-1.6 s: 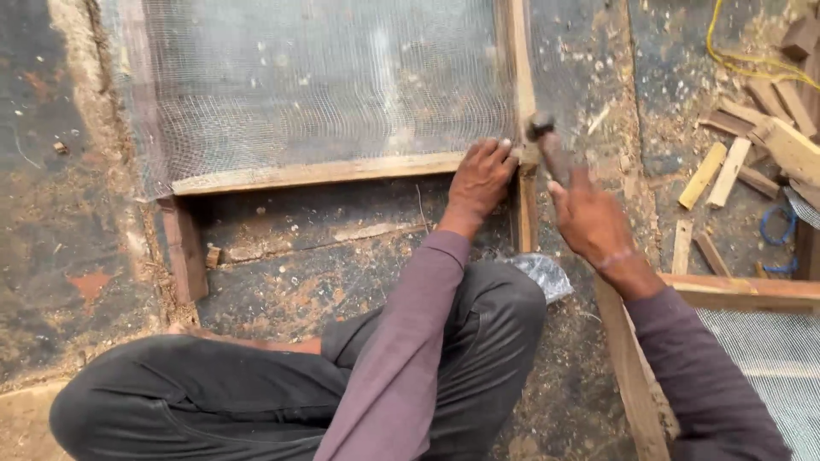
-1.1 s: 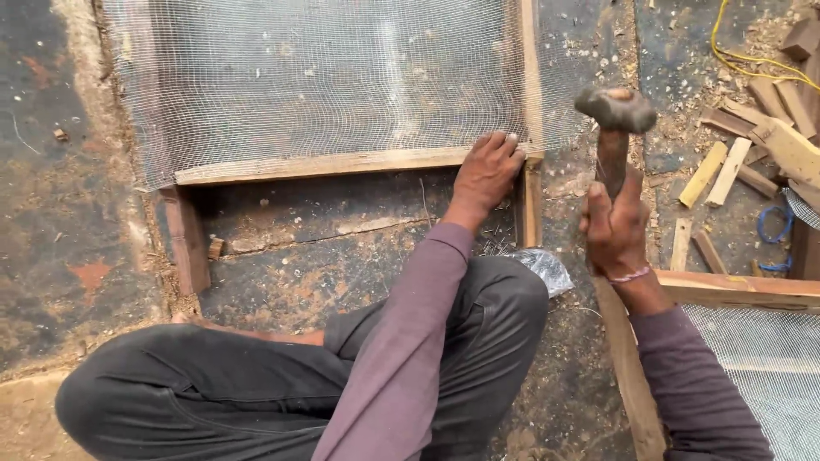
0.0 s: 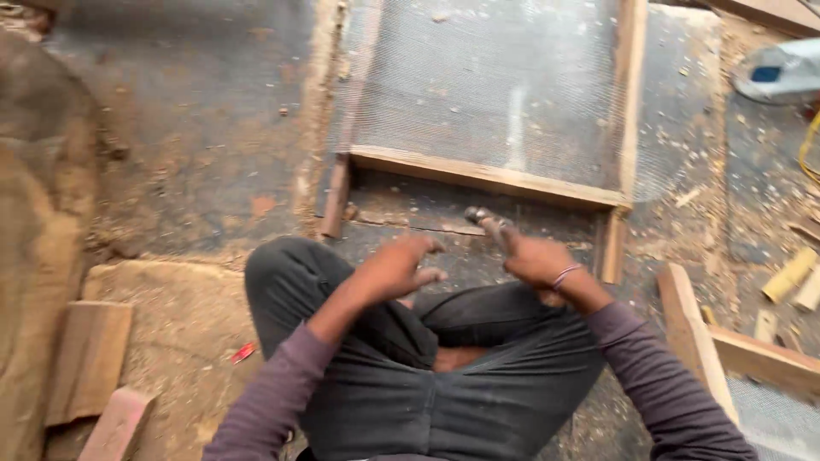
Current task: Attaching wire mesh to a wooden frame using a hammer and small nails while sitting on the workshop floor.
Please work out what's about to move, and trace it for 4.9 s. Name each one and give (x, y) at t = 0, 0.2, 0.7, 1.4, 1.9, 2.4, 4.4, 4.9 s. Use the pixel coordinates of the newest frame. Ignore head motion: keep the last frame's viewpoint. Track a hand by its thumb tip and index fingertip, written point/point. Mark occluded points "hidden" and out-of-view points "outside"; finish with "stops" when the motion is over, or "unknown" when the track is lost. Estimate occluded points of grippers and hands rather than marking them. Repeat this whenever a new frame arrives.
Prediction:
hammer with wooden handle: (502, 238) (460, 266) (485, 295) stops
rectangular wooden frame: (493, 77) (493, 77) (498, 45) (433, 56) (383, 155) (417, 180) (516, 190) (590, 229)
wire mesh sheet: (500, 77) (500, 77) (498, 46) (432, 58) (370, 154) (402, 189) (420, 164) (544, 175)
left hand: (443, 278)/(440, 249) (432, 322)/(431, 288) (407, 330)/(405, 293) (481, 303)/(471, 275) (492, 307)/(489, 307) (449, 393)/(443, 382) unknown
right hand: (512, 265)/(506, 235) (470, 286)/(463, 254) (581, 263)/(616, 256) (542, 235)/(550, 245) (456, 343)/(455, 337) (595, 144)/(550, 151) (699, 174)/(650, 162) (774, 256)/(717, 219)

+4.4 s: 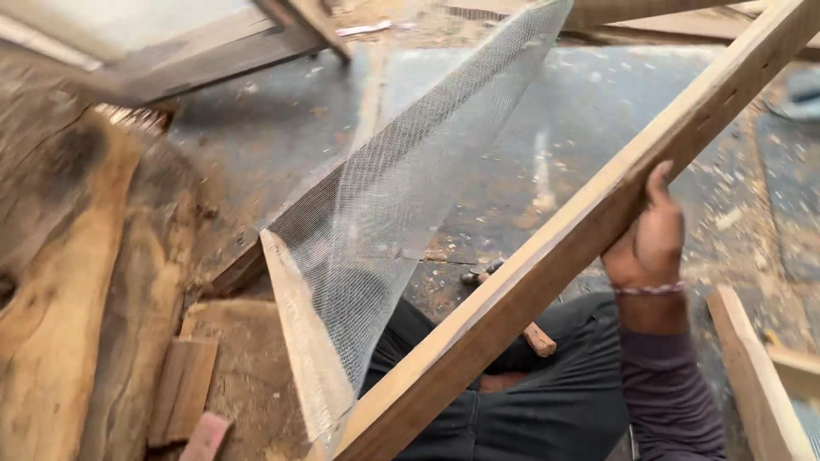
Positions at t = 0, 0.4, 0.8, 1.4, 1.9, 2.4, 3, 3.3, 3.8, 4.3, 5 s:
rectangular wooden frame: (500, 192) (551, 214) (565, 163) (528, 151) (516, 155) (524, 138) (607, 170) (648, 165) (559, 126) (584, 132) (587, 136)
wire mesh sheet: (410, 173) (499, 168) (531, 120) (524, 118) (512, 123) (519, 107) (587, 135) (620, 123) (551, 102) (571, 102) (584, 108)
right hand: (674, 164)/(630, 158) (741, 231)/(696, 205) (696, 262)/(675, 230) (597, 263)/(583, 243) (681, 276)/(693, 255) (659, 263)/(656, 244) (737, 307)/(727, 271) (728, 283)/(703, 266) (701, 240)/(675, 227) (682, 243)/(652, 220) (603, 253)/(586, 249)

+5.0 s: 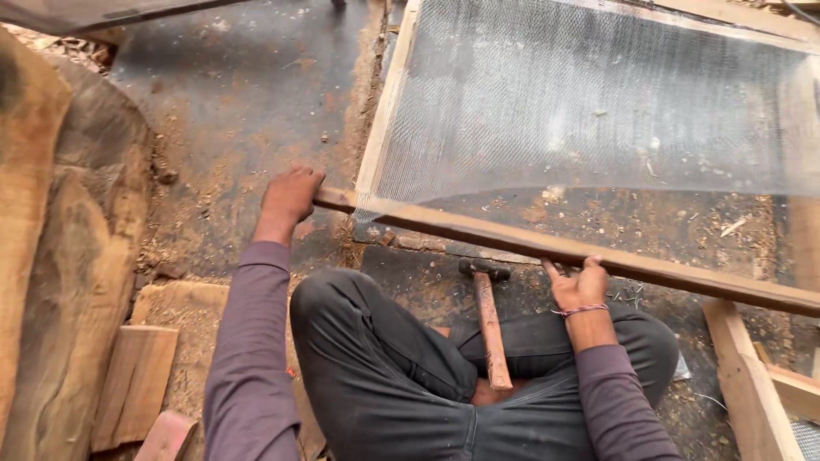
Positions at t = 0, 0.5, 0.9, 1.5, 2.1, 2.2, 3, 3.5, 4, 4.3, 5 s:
rectangular wooden frame: (602, 138) (603, 137) (491, 162) stops
wire mesh sheet: (602, 109) (603, 106) (577, 118) (528, 146) (504, 185) (504, 184) (498, 174) (488, 163) (495, 162) stops
left hand: (305, 195)/(319, 178) (311, 191)/(317, 183) (374, 211)/(381, 174) (381, 225)/(387, 221) outside outside (374, 215)/(381, 208) (400, 189)/(403, 188) (405, 195)/(403, 193) (407, 202)/(402, 203) (407, 201)/(402, 202)
right hand: (599, 254)/(581, 248) (584, 256)/(573, 250) (483, 273)/(485, 255) (453, 235)/(453, 234) (447, 271)/(447, 244) (447, 272)/(446, 246) (432, 243)/(425, 225) (434, 244)/(434, 229) stops

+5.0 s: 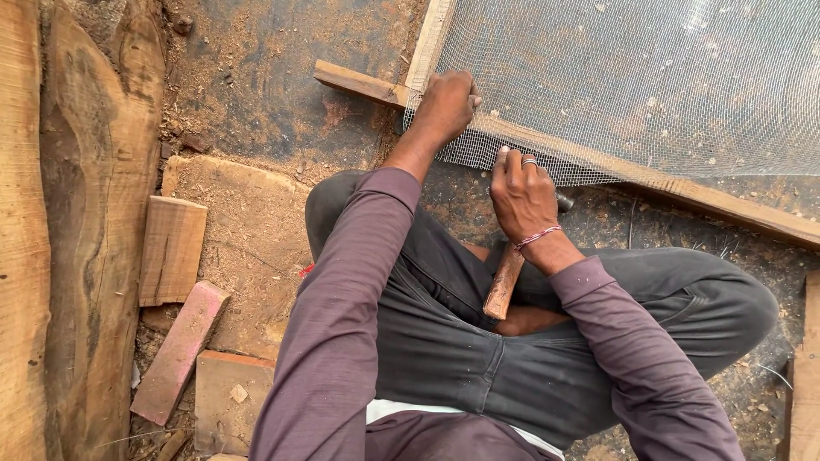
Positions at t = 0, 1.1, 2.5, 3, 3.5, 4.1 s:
hammer with wooden handle: (511, 261) (511, 261) (550, 250) (516, 178) (507, 140) (493, 148)
wire mesh sheet: (621, 77) (626, 72) (596, 31) stops
left hand: (480, 101)/(473, 101) (486, 113)/(473, 119) (483, 108)/(475, 107) (477, 111)/(474, 108) (477, 108)/(473, 108) (464, 111)/(464, 103)
right hand: (506, 171)/(508, 150) (509, 169)/(508, 152) (536, 254)/(547, 205) (492, 233)/(508, 181) (495, 182)/(510, 135) (492, 192)/(507, 141)

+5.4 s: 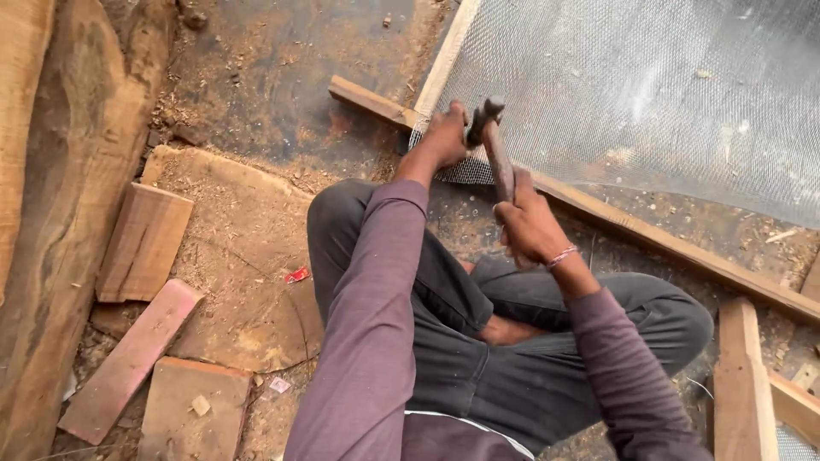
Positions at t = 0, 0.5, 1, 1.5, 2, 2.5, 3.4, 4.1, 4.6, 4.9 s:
hammer with wooden handle: (500, 169) (521, 155) (542, 124) (517, 167) (487, 183) (481, 273) (485, 293) stops
small nail: hidden hidden hidden hidden hidden hidden hidden hidden (667, 345) (594, 324)
left hand: (464, 152)/(458, 102) (466, 154)/(463, 122) (452, 149)/(462, 108) (451, 136)/(465, 120) (452, 120)/(448, 103) (471, 106)/(457, 77) (522, 236)/(515, 223) (554, 267)/(549, 255) (672, 383)/(680, 343) (591, 336)/(603, 326)
right hand: (506, 199)/(523, 156) (513, 187)/(520, 163) (532, 164)/(535, 138) (500, 217)/(526, 178) (489, 226)/(508, 188) (494, 317)/(513, 289) (672, 351)/(682, 345) (687, 357)/(692, 357) (697, 356)/(685, 347) (616, 329)/(587, 323)

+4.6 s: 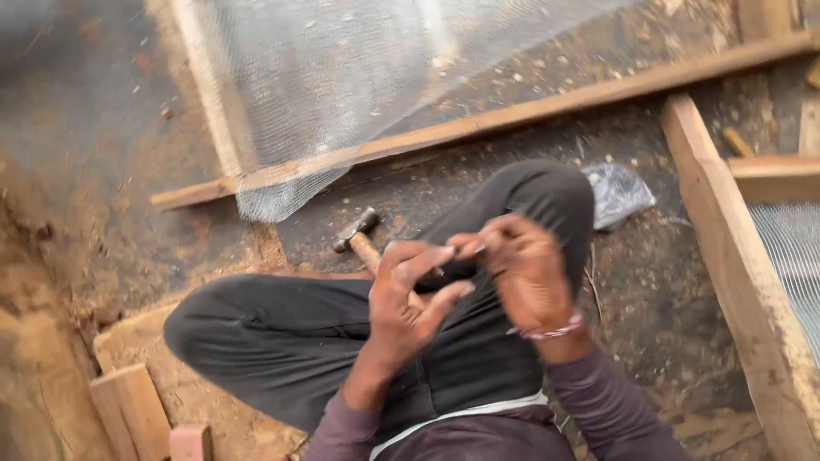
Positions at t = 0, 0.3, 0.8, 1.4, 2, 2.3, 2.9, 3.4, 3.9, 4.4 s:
wire mesh sheet: (397, 51) (397, 51) (397, 51) (401, 19) (415, 44) (419, 49) (415, 58) (412, 58) (407, 51) (423, 52)
small nail: (461, 250) (378, 284) (281, 283) (280, 251) (312, 140) (348, 143) (356, 144) stops
left hand: (469, 287)/(444, 253) (381, 295)/(372, 286) (288, 287)/(267, 287) (284, 260)/(274, 249) (314, 141)/(313, 132) (347, 140)/(347, 135) (356, 138)/(358, 136) (355, 138)/(349, 124) (356, 137)/(353, 129) (352, 138)/(359, 135)
right hand: (488, 242)/(485, 236) (398, 274)/(383, 281) (365, 165)/(379, 159) (362, 162)/(368, 162) (380, 178)/(380, 179) (376, 180)/(375, 180) (368, 184)/(365, 191) (369, 183)/(371, 194) (364, 169)/(376, 163) (395, 162)/(397, 164)

